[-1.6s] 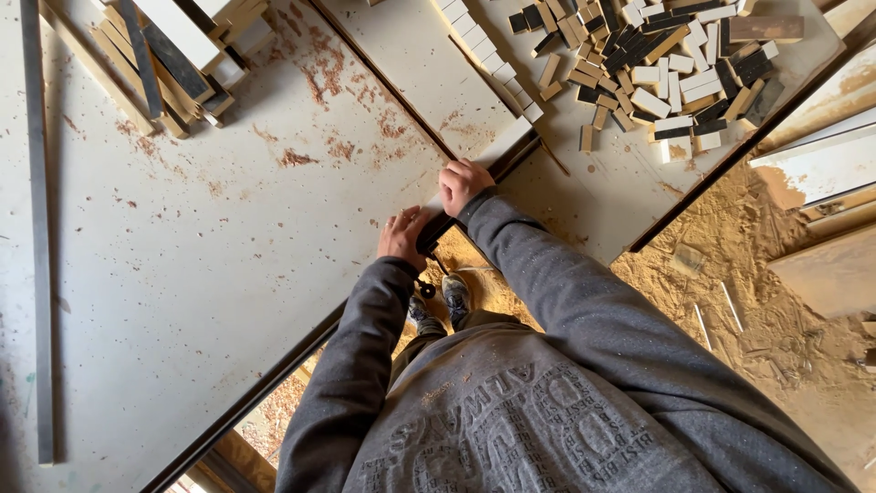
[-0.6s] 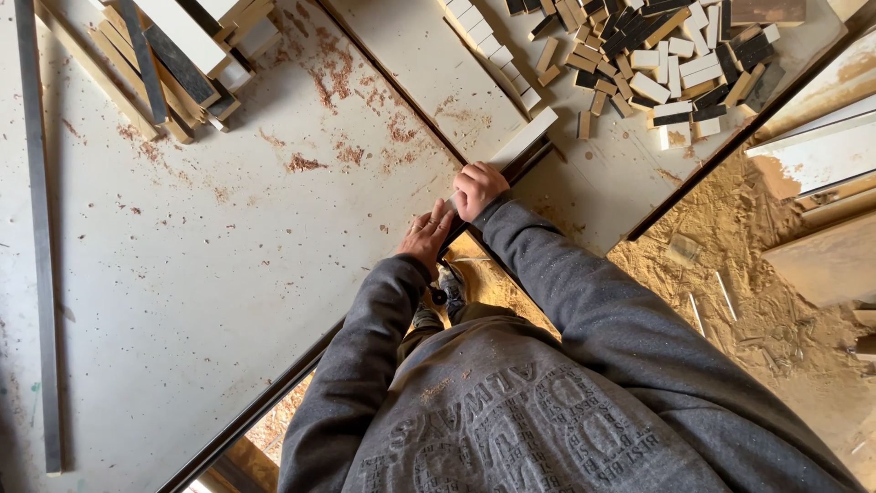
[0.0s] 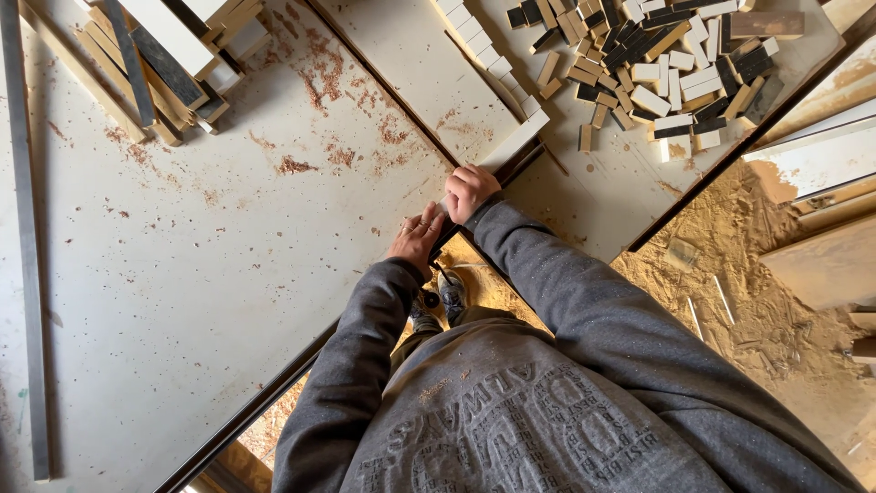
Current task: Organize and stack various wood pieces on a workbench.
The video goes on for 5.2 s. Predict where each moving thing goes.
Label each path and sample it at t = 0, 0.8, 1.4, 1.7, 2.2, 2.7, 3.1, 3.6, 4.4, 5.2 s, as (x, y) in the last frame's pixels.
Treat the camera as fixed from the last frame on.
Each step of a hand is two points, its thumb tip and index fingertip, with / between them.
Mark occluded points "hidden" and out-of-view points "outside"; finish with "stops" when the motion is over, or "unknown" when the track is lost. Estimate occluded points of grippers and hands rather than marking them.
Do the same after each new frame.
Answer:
white laminated wood strip: (494, 160) (483, 160) (490, 169) (497, 177) (501, 165) (502, 161) (500, 158) (492, 159) (498, 171) (462, 199)
left hand: (422, 260)/(441, 212) (419, 255)/(439, 203) (427, 266)/(446, 215) (428, 275)/(450, 223) (439, 288)/(455, 216) (427, 270)/(454, 211) (427, 274)/(452, 210) (425, 265)/(452, 203) (434, 272)/(457, 211) (436, 280)/(418, 245)
right hand: (455, 189)/(458, 194) (449, 179)/(453, 184) (456, 187)/(461, 195) (463, 199)/(465, 203) (461, 195)/(461, 196) (459, 193)/(460, 194) (457, 190)/(459, 192) (455, 183)/(459, 188) (461, 190)/(464, 194) (456, 211)/(452, 197)

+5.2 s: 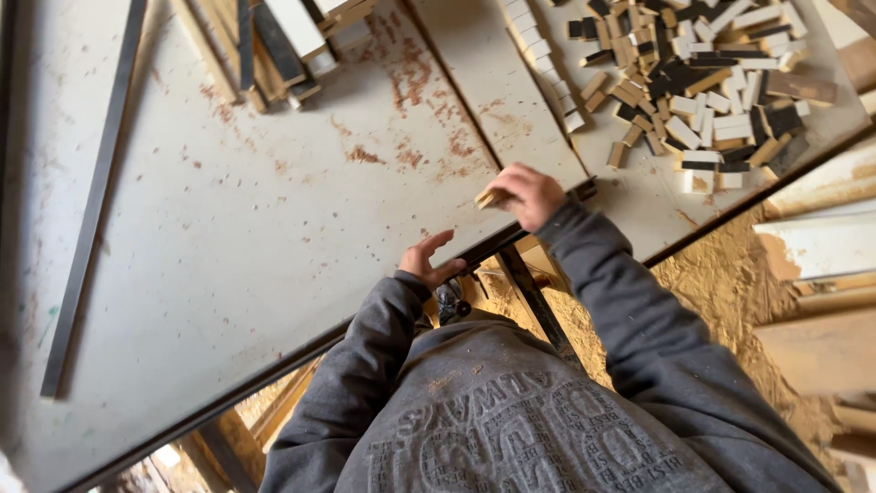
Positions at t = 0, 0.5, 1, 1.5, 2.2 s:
white laminated wood strip: (504, 193) (374, 224) (244, 152) (217, 56) (201, 37)
black laminated wood strip: (245, 33) (245, 33) (245, 33) (245, 33) (225, 34)
sliding saw table with black fence: (287, 178) (287, 178) (287, 178) (288, 185) (235, 160)
left hand: (462, 266)/(450, 232) (399, 274)/(393, 258) (271, 183)/(262, 182) (243, 99)/(229, 92) (243, 90)/(243, 93)
right hand: (495, 203)/(494, 190) (392, 218)/(394, 211) (377, 262)/(387, 256) (388, 252)/(402, 255) (383, 252)/(388, 253)

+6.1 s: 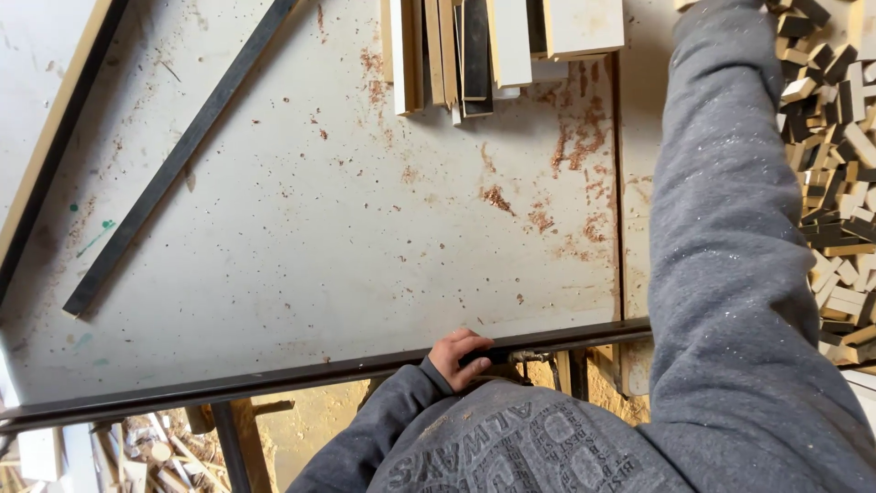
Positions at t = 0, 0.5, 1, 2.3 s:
left hand: (484, 365)/(488, 345) (448, 327)/(451, 309) (423, 290)/(413, 254) (449, 298)/(445, 271)

